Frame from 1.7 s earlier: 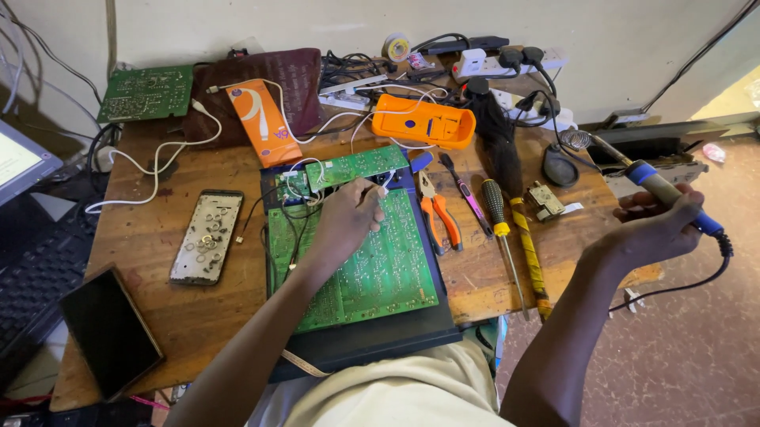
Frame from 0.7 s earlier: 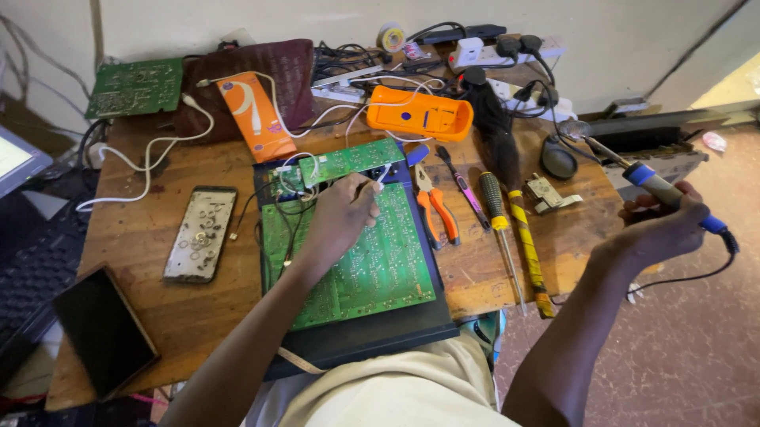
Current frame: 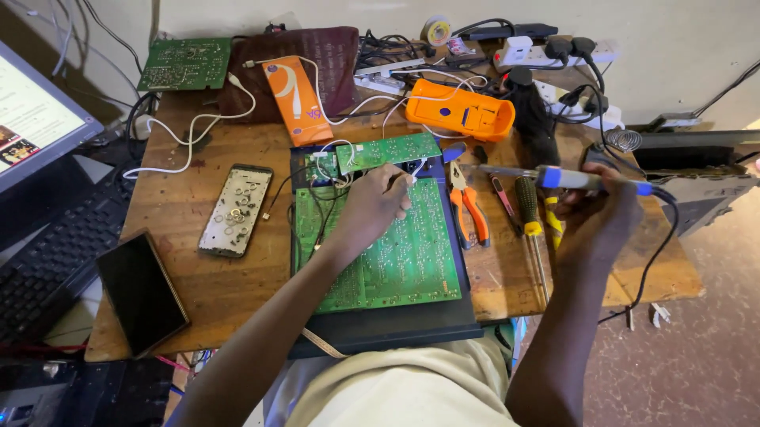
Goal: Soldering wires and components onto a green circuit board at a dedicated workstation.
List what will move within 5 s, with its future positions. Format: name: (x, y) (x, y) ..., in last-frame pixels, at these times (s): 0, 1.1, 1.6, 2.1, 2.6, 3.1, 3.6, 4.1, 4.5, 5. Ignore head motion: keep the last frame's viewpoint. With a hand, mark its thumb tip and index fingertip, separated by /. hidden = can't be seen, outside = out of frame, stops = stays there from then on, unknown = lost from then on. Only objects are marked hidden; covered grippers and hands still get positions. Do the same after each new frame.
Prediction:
blue and grey soldering iron: (565, 179) (701, 200) (699, 199) (710, 209) (714, 201) (610, 177) (487, 196) stops
right hand: (608, 178)/(585, 168) (741, 222)/(726, 202) (732, 215)/(713, 202) (747, 226)/(733, 212) (758, 220)/(736, 216) (645, 179)/(628, 193) (497, 191)/(492, 185) stops

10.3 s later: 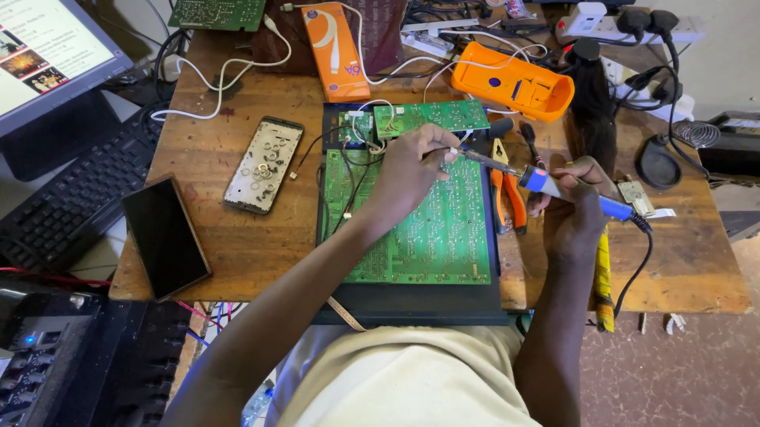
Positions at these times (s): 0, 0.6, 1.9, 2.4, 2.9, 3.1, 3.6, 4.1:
blue and grey soldering iron: (546, 184) (545, 184) outside (759, 241) outside outside outside outside
short white wire with connector: (460, 144) (459, 144) (473, 144) stops
left hand: (445, 154)/(456, 146) (443, 154)/(455, 147) (466, 157)/(466, 150) stops
right hand: (563, 183)/(554, 178) (560, 183)/(550, 177) outside outside outside outside outside outside

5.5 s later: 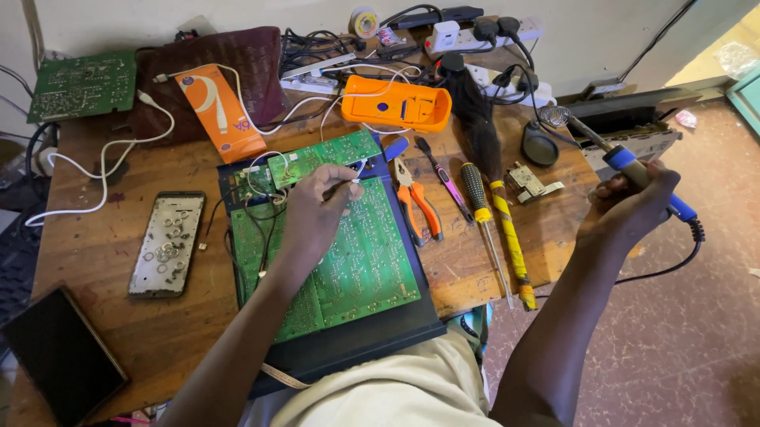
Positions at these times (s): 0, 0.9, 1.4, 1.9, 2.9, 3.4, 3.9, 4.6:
blue and grey soldering iron: (629, 167) (620, 173) (605, 161) (583, 149) (574, 152) stops
short white wire with connector: (360, 171) (358, 173) (359, 172) (358, 171) (346, 181) (348, 177) (338, 168) (337, 169)
left hand: (354, 187)/(356, 180) (354, 188)/(355, 180) (354, 188)/(355, 181) (353, 188)/(355, 181) (334, 191)/(339, 180) (323, 175)/(324, 150) (319, 163)/(326, 150) (319, 168)/(324, 149)
right hand: (653, 166)/(641, 167) (621, 189)/(629, 182) (605, 164)/(613, 158) (566, 153)/(593, 138) (348, 194)/(341, 188) (347, 184)/(354, 177) (333, 172)/(337, 163) (337, 172)/(336, 174)

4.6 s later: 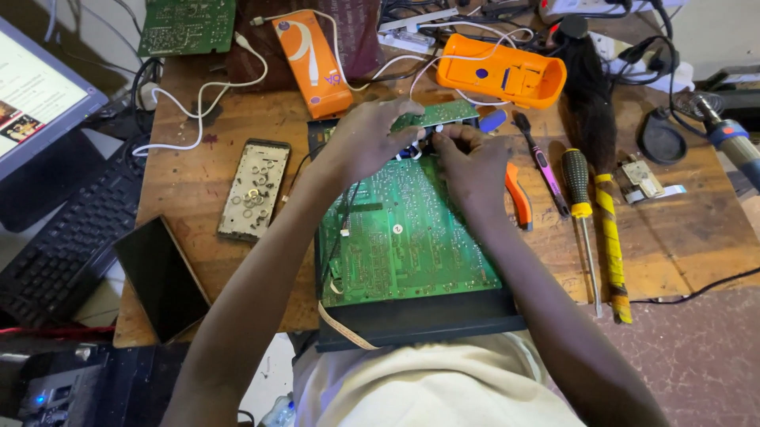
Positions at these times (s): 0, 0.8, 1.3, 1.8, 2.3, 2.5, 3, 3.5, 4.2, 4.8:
left hand: (418, 131)/(425, 110) (417, 131)/(425, 112) (418, 130)/(425, 117) (420, 132)/(428, 123) (417, 126)/(422, 121) (416, 127)/(422, 130) (417, 125)/(420, 125) (418, 123)/(422, 121) (417, 126)/(422, 119) (416, 137)/(421, 132)
right hand: (436, 137)/(434, 139) (441, 130)/(439, 139) (438, 129)/(439, 147) (440, 126)/(441, 142) (437, 122)/(436, 134) (438, 123)/(437, 135) (441, 126)/(443, 141) (442, 123)/(447, 137) (438, 125)/(441, 137) (435, 125)/(434, 133)

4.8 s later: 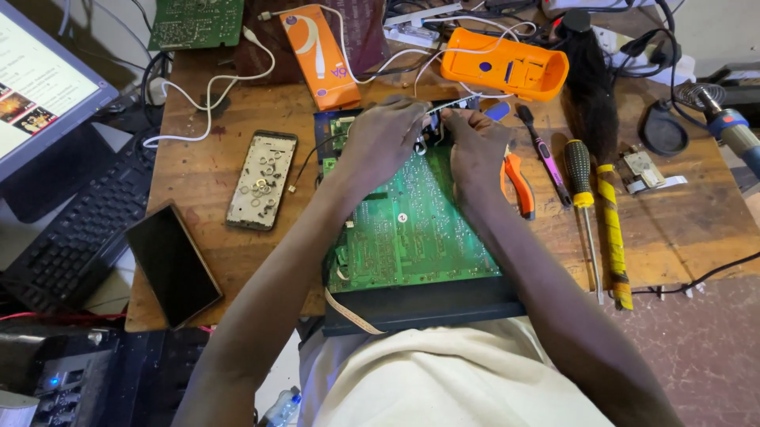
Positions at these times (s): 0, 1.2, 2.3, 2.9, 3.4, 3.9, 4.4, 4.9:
blue and grey soldering iron: (736, 136) (736, 136) (736, 136) (736, 136) (738, 134) outside (548, 126) (526, 120)
left hand: (420, 124)/(424, 120) (420, 120)/(428, 111) (448, 129)/(432, 114) (438, 125)/(434, 114) stops
right hand: (439, 111)/(438, 120) (443, 112)/(441, 120) (461, 120)/(463, 129) (695, 164)/(704, 182) (737, 151)/(745, 148) outside (584, 110)/(589, 123) (562, 104)/(551, 115)

